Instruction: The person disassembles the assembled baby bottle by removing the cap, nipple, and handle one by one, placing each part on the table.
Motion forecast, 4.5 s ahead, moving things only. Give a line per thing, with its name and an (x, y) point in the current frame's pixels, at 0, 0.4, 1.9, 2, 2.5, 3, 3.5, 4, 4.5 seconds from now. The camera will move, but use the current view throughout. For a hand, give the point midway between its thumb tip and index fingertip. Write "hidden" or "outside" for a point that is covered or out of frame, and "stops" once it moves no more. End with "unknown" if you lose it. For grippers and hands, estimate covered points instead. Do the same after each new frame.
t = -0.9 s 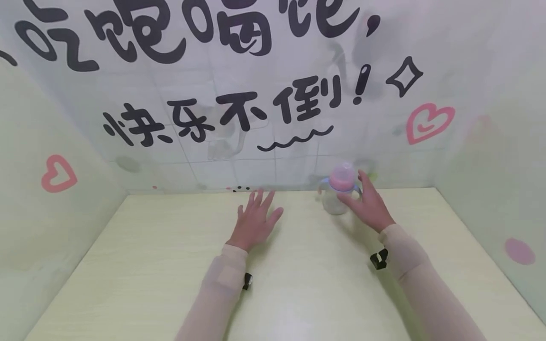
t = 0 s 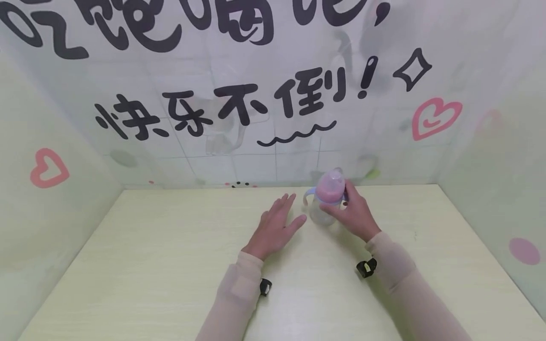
clear dome bottle cap: (332, 183) (319, 194) (316, 201) (318, 200) (330, 197) (321, 219) (317, 229) (313, 238) (313, 242)
pink collar with nipple and straw: (329, 191) (317, 202) (309, 210) (308, 210) (302, 206) (291, 200) (284, 196) stops
blue bottle handle ring: (327, 200) (315, 212) (306, 220) (305, 220) (299, 216) (290, 209) (284, 206) stops
clear baby bottle body: (322, 212) (310, 222) (301, 230) (301, 230) (295, 226) (285, 220) (281, 217) stops
left hand: (292, 204) (298, 212) (301, 222) (300, 221) (293, 217) (282, 210) (276, 207) stops
right hand: (319, 194) (307, 204) (304, 206) (306, 204) (316, 201) (311, 222) (306, 230) (304, 238) (306, 244)

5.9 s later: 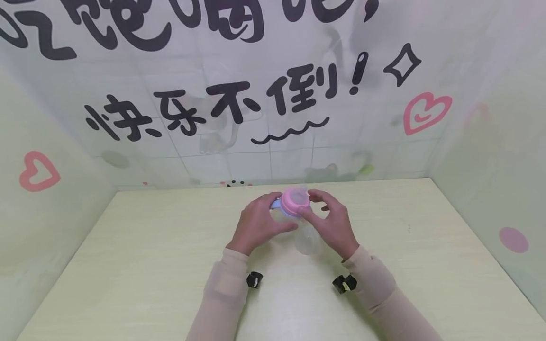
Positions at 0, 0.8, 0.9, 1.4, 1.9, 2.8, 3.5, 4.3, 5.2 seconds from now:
pink collar with nipple and straw: (296, 199) (297, 201) (296, 201) (298, 203) (301, 204) (304, 207) (303, 205) (304, 206) (308, 202)

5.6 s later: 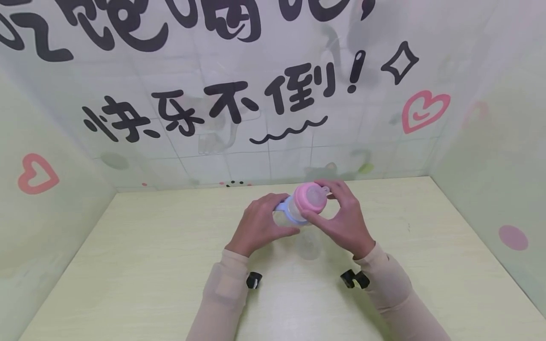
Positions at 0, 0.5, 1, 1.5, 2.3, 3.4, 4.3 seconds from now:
pink collar with nipple and straw: (311, 198) (319, 191) (326, 187) (338, 181) (347, 180) (334, 202) (340, 212)
right hand: (300, 198) (306, 193) (315, 188) (327, 184) (335, 183) (323, 205) (329, 213)

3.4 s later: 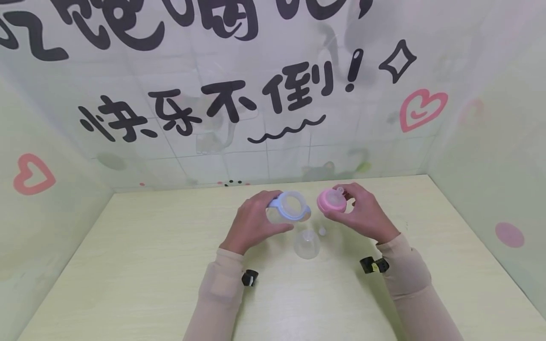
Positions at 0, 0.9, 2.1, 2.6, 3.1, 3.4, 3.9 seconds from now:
pink collar with nipple and straw: (332, 201) (338, 211) (341, 221) hidden hidden hidden hidden
right hand: (321, 204) (328, 212) (332, 215) (314, 203) (299, 210) stops

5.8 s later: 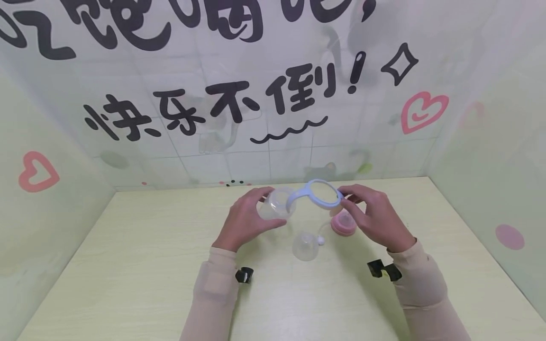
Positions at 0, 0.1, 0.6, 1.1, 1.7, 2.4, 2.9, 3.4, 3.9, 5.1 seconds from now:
blue bottle handle ring: (323, 194) (326, 193) (326, 191) (315, 197) (309, 200) (307, 205) (308, 205) (310, 208) (304, 207) (304, 207)
clear baby bottle body: (276, 206) (276, 206) (274, 204) (272, 203) (273, 203) (272, 203) (272, 203) (273, 204) (275, 210) (268, 228)
left hand: (272, 206) (271, 206) (269, 204) (266, 204) (267, 204) (267, 203) (267, 203) (267, 203) (267, 207) (262, 225)
right hand: (330, 198) (333, 197) (334, 196) (321, 205) (316, 208) (314, 213) (315, 213) (315, 213) (285, 203) (271, 225)

